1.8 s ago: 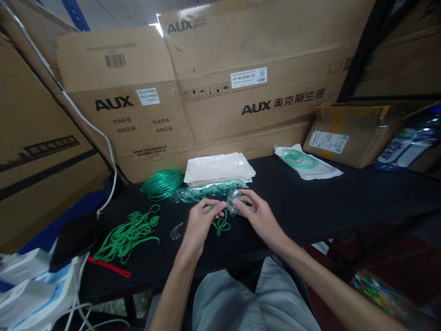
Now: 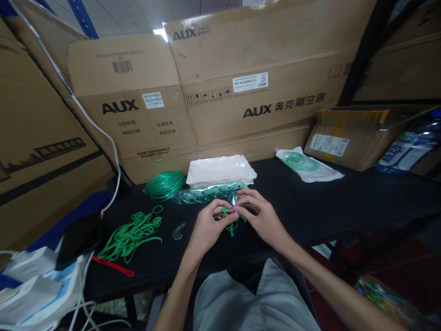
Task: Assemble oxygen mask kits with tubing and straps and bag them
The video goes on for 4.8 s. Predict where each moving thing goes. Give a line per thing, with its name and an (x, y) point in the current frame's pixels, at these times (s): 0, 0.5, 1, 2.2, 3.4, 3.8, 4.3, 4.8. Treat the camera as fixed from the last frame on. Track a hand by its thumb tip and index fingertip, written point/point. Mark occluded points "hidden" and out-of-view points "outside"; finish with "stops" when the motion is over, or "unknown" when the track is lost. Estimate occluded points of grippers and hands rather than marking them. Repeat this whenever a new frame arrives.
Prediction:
green elastic strap: (229, 222) (232, 223) (233, 223) (238, 232) (244, 224) (246, 222) (238, 219) (233, 219)
left hand: (238, 215)/(231, 210) (238, 213)/(232, 211) (236, 213)/(237, 206) (231, 208)/(234, 199) (240, 228)/(242, 226) (246, 223)/(246, 230) (231, 216)/(227, 224) (222, 216)/(214, 221)
right hand: (236, 207)/(235, 209) (238, 206)/(238, 210) (239, 206)/(239, 211) (233, 216)/(230, 197) (238, 206)/(236, 195) (238, 204)/(236, 195) (241, 206)/(238, 187) (235, 214)/(231, 191)

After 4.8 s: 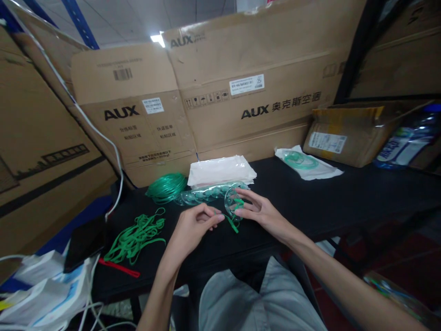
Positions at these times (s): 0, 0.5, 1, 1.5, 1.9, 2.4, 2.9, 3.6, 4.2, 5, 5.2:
clear oxygen mask: (235, 201) (233, 204) (233, 207) (233, 207) (237, 207) (232, 217) (237, 222) (257, 211) (240, 221) (236, 212) (235, 209)
green elastic strap: (234, 218) (238, 226) (237, 228) (236, 228) (233, 230) (223, 222) (227, 221) (239, 213) (227, 217) (218, 212) (222, 207)
left hand: (224, 216)/(216, 221) (223, 209)/(223, 217) (223, 207)/(223, 217) (224, 208)/(223, 217) (228, 212)/(230, 217) (225, 213)/(227, 210) (229, 216)/(230, 211) (219, 214)/(217, 200) (233, 217)/(234, 213) (232, 208)/(231, 209) (229, 203)/(228, 206)
right hand: (236, 213)/(232, 191) (234, 216)/(230, 193) (234, 221)/(231, 198) (233, 221)/(236, 198) (232, 225)/(238, 200) (236, 208)/(231, 210) (234, 210)/(234, 214) (253, 199)/(254, 203) (244, 210)/(247, 216) (245, 192)/(246, 193) (230, 208)/(232, 208)

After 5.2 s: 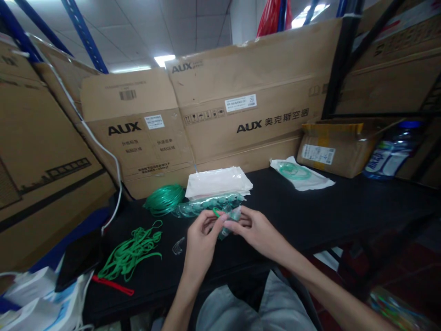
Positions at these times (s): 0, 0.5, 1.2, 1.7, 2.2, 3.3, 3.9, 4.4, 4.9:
clear oxygen mask: (231, 221) (227, 209) (237, 206) (234, 205) (235, 207) (239, 201) (298, 186) (296, 219) (282, 245)
green elastic strap: (218, 219) (220, 214) (228, 216) (228, 220) (231, 220) (233, 216) (287, 196) (295, 243) (279, 262)
coiled green tubing: hidden hidden hidden hidden (170, 195) (121, 128) (232, 219) (238, 247) (237, 245)
left hand: (225, 215)/(224, 217) (213, 212)/(207, 204) (225, 226)/(225, 216) (173, 199)/(174, 199) (172, 191)/(167, 190) (87, 98)/(106, 111) (216, 226)/(222, 223) (238, 294)/(237, 249) (232, 215)/(234, 215)
right hand: (226, 220)/(228, 220) (231, 219)/(226, 202) (231, 206)/(230, 202) (228, 207)/(228, 209) (229, 208)/(229, 211) (232, 201)/(229, 204) (294, 177)/(291, 178) (287, 218)/(281, 223) (277, 257)/(272, 258)

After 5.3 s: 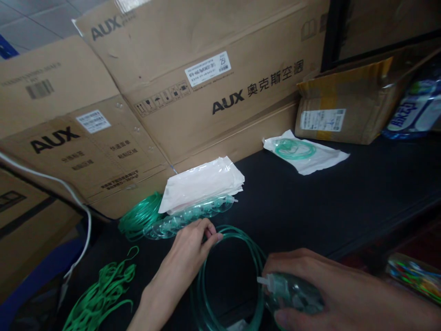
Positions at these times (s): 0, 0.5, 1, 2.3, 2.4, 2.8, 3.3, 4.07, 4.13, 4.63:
clear oxygen mask: (291, 294) (274, 275) hidden (260, 256) (256, 263) (250, 271) (248, 274) (248, 268) (249, 271) (236, 271)
green elastic strap: (285, 322) (279, 320) hidden (265, 296) (272, 296) (254, 312) (252, 308) (248, 302) (248, 307) (245, 300)
coiled green tubing: (229, 279) (238, 265) (223, 254) (218, 254) (217, 254) (215, 254) (215, 256) (215, 256) (216, 256) (212, 256)
left hand: (220, 233)/(216, 238) (204, 255)/(209, 259) (214, 270)/(221, 272) (221, 277)/(227, 270) (220, 275)/(226, 265) (221, 275)/(226, 264) (220, 277)/(226, 265) (210, 269)/(224, 264) (209, 271)/(225, 266) (218, 272)/(228, 281)
right hand: (281, 319)/(265, 293) (251, 286)/(262, 296) unknown

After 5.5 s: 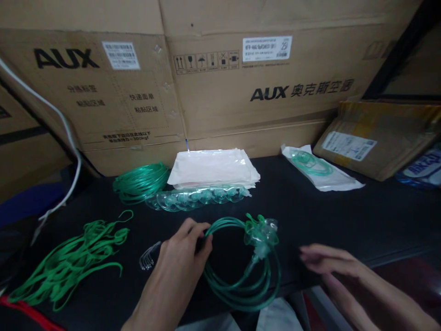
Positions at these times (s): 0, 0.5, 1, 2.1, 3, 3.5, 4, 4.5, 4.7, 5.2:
clear oxygen mask: (263, 236) (299, 280) (309, 271) (304, 204) (304, 202) (324, 218) (314, 241) (302, 270) (298, 274) (293, 276)
green elastic strap: (256, 225) (287, 257) (299, 251) (285, 208) (293, 206) (310, 226) (299, 248) (285, 276) (282, 283) (280, 289)
coiled green tubing: (241, 264) (258, 288) (280, 298) (286, 236) (290, 233) (303, 250) (299, 283) outside outside outside
white packaging pouch: (213, 167) (213, 167) (213, 167) (213, 167) (209, 167) (202, 155) (232, 215) (220, 212) (224, 212) (226, 223)
left hand: (206, 235)/(211, 227) (228, 253)/(240, 244) (245, 260)/(261, 252) (265, 191)/(256, 195) (240, 169)/(233, 164) (222, 154)/(219, 161) (255, 233)/(265, 234) (272, 247)/(287, 237) (269, 248)/(279, 242) (275, 254)/(286, 256)

